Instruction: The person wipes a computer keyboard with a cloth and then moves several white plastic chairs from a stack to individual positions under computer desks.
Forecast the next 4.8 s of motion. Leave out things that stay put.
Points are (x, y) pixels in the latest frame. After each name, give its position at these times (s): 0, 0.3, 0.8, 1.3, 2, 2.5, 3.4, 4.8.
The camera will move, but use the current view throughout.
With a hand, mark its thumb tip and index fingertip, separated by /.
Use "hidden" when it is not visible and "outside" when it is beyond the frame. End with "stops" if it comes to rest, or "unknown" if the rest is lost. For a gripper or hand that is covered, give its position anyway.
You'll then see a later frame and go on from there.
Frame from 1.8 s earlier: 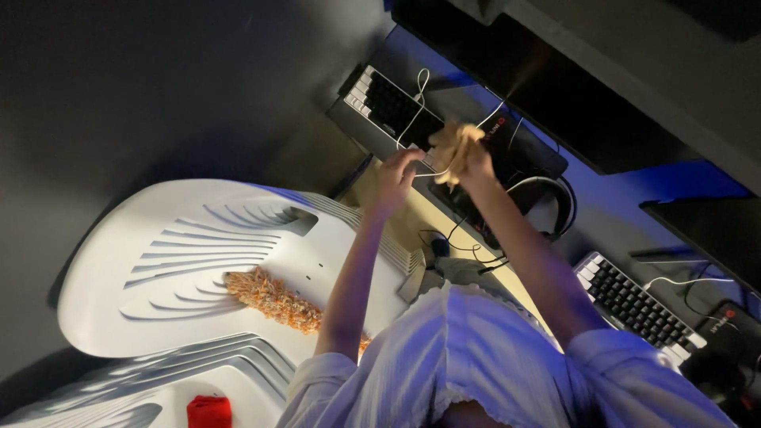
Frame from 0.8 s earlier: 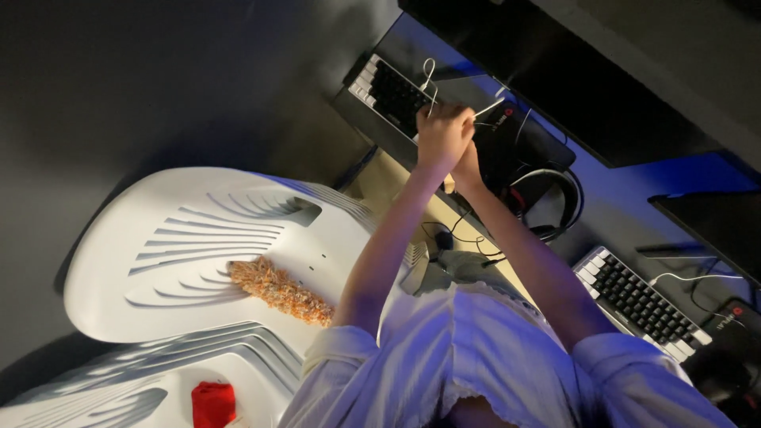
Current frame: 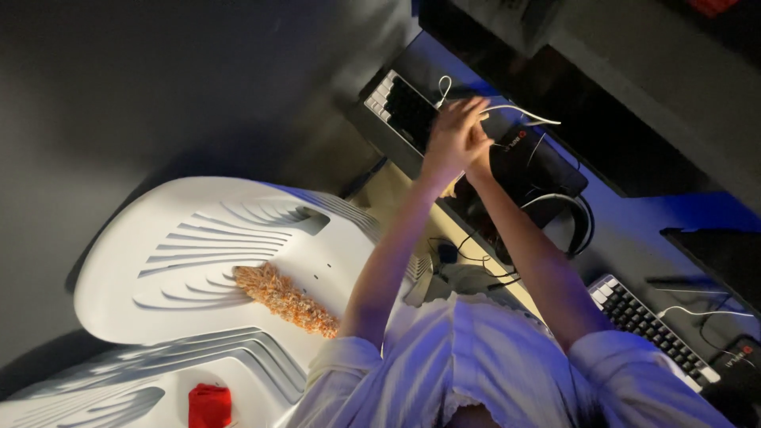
black and white keyboard: (405, 111) (405, 111) (405, 111) (405, 111) (423, 119) (451, 125) (425, 121) (419, 129)
yellow cloth: (452, 184) (458, 157) (447, 104) (425, 108) (425, 108) (427, 89) (473, 151) (508, 164)
white keyboard cable: (505, 108) (491, 113) (500, 98) (492, 145) stops
left hand: (492, 136)/(485, 100) (466, 119)/(466, 108) (482, 111)/(479, 101) (461, 133)/(459, 105) (415, 143)/(405, 132) (416, 145)/(404, 130) (431, 145)/(419, 134) (443, 178)/(474, 144)
right hand: (453, 128)/(451, 116) (444, 135)/(448, 128) (477, 98)/(453, 100) (402, 139)/(405, 139) (406, 136)/(404, 133) (386, 99)/(394, 74) (434, 175)/(450, 145) (562, 163)/(524, 138)

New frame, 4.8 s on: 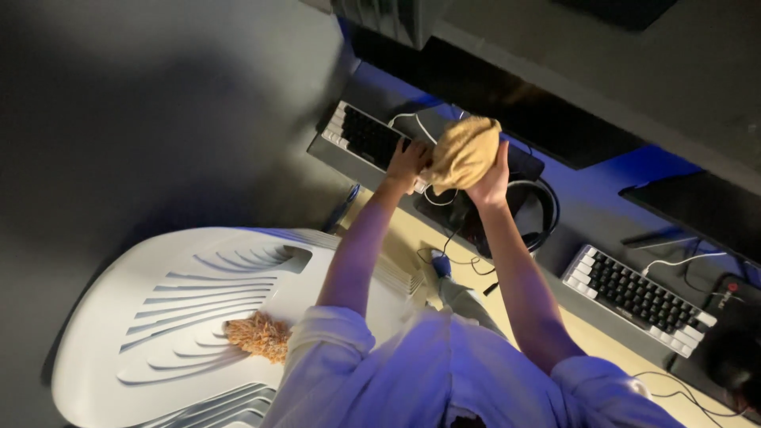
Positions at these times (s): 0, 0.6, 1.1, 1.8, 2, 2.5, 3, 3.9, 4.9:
black and white keyboard: (378, 143) (351, 143) (309, 174) (317, 179) (320, 174) (353, 148) (354, 144) (350, 196) (345, 210)
yellow cloth: (463, 152) (374, 142) (345, 171) (375, 151) (392, 149) (433, 140) (376, 195) (439, 128) (397, 167)
left hand: (412, 183)/(432, 145) (389, 172)/(360, 114) (350, 194)/(289, 146) (316, 217)/(262, 175) (304, 223)/(255, 176) (307, 183)/(284, 167) (342, 189)/(335, 156) (288, 224)/(313, 198) (327, 222)/(332, 195)
right hand: (508, 140)/(470, 126) (365, 187)/(366, 179) (344, 153)/(334, 151) (377, 156)/(378, 143) (390, 136)/(385, 135) (427, 137)/(424, 120) (383, 207)/(372, 197) (399, 165)/(395, 152) (392, 156)/(388, 148)

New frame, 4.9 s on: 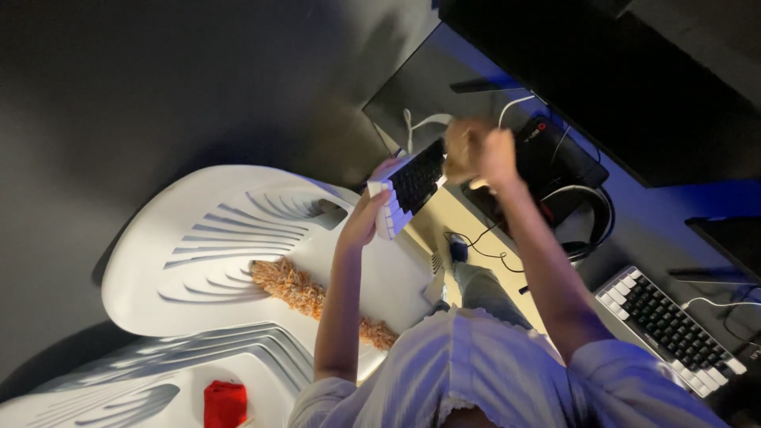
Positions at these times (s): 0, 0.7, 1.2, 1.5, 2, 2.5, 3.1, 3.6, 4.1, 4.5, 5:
black and white keyboard: (411, 185) (419, 187) (431, 172) (432, 169) (414, 149) (407, 159) (432, 140) (430, 135) (431, 132) (431, 129) (425, 124)
yellow cloth: (465, 150) (517, 148) (504, 197) (498, 209) (464, 203) (479, 169) (538, 170) (507, 189) (505, 191) (506, 186) (501, 182)
white keyboard cable: (438, 118) (438, 118) (438, 118) (438, 118) (438, 118) (478, 116) (536, 123) (502, 121) stops
left hand: (389, 194)/(395, 165) (375, 191)/(386, 183) (372, 149)/(397, 150) (353, 139)/(384, 141) (407, 165)/(395, 155) (402, 171)/(395, 166) (431, 153)/(410, 138) (431, 147)/(405, 136) (433, 142)/(417, 136) (434, 139)/(402, 130) (435, 146)/(402, 126)
right hand: (463, 137)/(460, 127) (509, 121)/(502, 119) (495, 164)/(490, 151) (496, 186)/(493, 170) (467, 183)/(464, 165) (499, 132)/(485, 118) (539, 145)/(529, 122) (499, 167)/(492, 154) (500, 165)/(497, 149) (499, 157)/(499, 150) (501, 171)/(505, 161)

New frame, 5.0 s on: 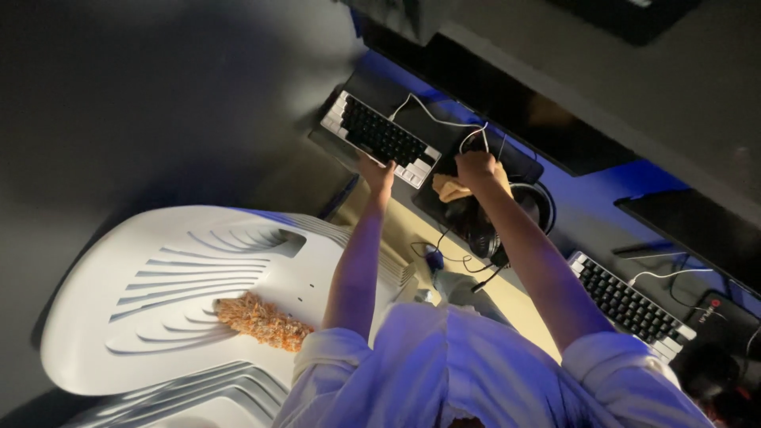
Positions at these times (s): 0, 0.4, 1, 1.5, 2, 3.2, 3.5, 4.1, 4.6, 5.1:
black and white keyboard: (380, 139) (381, 138) (378, 157) (378, 157) (378, 157) (378, 157) hidden hidden hidden hidden
yellow cloth: (461, 185) (440, 202) (405, 208) (407, 269) (462, 412) outside outside outside outside outside
left hand: (394, 159)/(359, 144) (394, 160)/(359, 143) (388, 179)/(387, 163) (395, 250)/(394, 248) (474, 397)/(460, 374) outside outside outside outside outside
right hand: (460, 176)/(462, 165) (438, 195)/(427, 186) (397, 216)/(392, 188) (419, 275)/(422, 256) (475, 387)/(480, 363) outside outside outside outside outside

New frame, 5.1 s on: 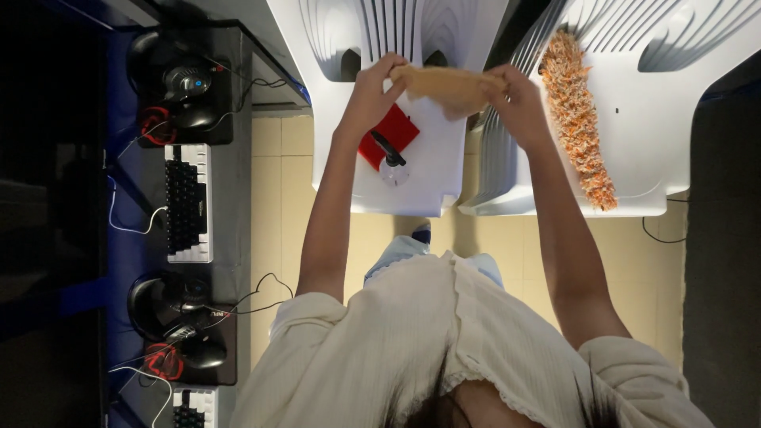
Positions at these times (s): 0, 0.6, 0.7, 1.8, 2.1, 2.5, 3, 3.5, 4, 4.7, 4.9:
yellow cloth: (449, 89) (427, 134) (426, 134) (269, 152) (278, 230) (217, 227) (199, 208) (178, 210) stops
red cloth: (390, 136) (390, 136) (382, 140) (268, 199) (254, 265) (190, 265) (178, 242) (168, 247) stops
clear spray bottle with black nozzle: (392, 166) (392, 166) (392, 166) (392, 166) (392, 166) (392, 166) (392, 166) (375, 167) (259, 191) (123, 177) (132, 184)
left hand: (407, 80)/(406, 64) (391, 118)/(383, 109) (389, 136)/(373, 126) (264, 201)/(269, 177) (277, 240)/(263, 241) (208, 247)/(207, 244) (198, 231)/(150, 246) (298, 182)/(289, 161) (298, 199)/(253, 170) (140, 170)/(95, 180) (147, 175)/(105, 189)
right hand: (483, 88)/(484, 82) (457, 133)/(467, 115) (452, 140)/(461, 139) (287, 166)/(289, 119) (301, 236)/(293, 198) (253, 215)/(251, 190) (288, 171)/(279, 160) (377, 173)/(379, 151) (263, 192)/(258, 178) (201, 200)/(179, 182) (203, 207)/(181, 188)

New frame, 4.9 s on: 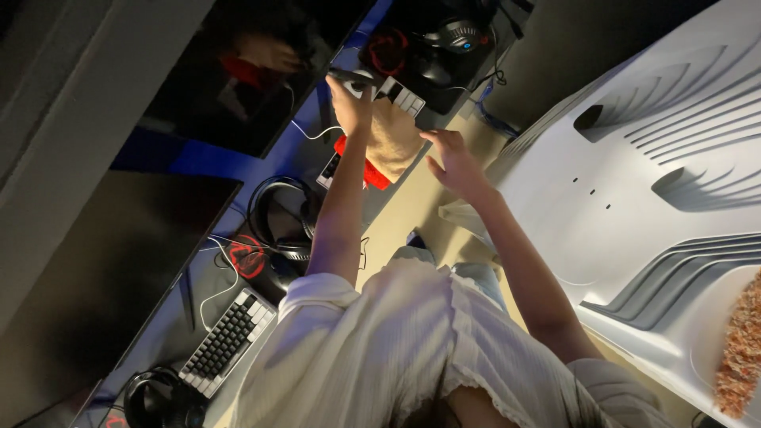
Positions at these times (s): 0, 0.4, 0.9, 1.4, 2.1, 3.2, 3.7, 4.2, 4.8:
orange fluffy duster: (741, 347) (741, 347) (741, 347) (740, 303) (698, 256) (320, 165) (311, 182) (320, 188) (320, 188)
left hand: (370, 82)/(328, 69) (377, 107)/(332, 93) (581, 240)/(595, 225) (653, 328)/(656, 322) (591, 303)/(598, 273) (357, 203)/(333, 180) (385, 229)/(364, 205) (496, 239)/(507, 216) (511, 177)/(488, 145)
right hand: (426, 159)/(424, 131) (426, 168)/(423, 142) (597, 247)/(612, 230) (656, 350)/(684, 357) (559, 308)/(576, 286) (398, 301)/(395, 286) (428, 285)/(425, 270) (566, 260)/(575, 253) (604, 240)/(611, 242)

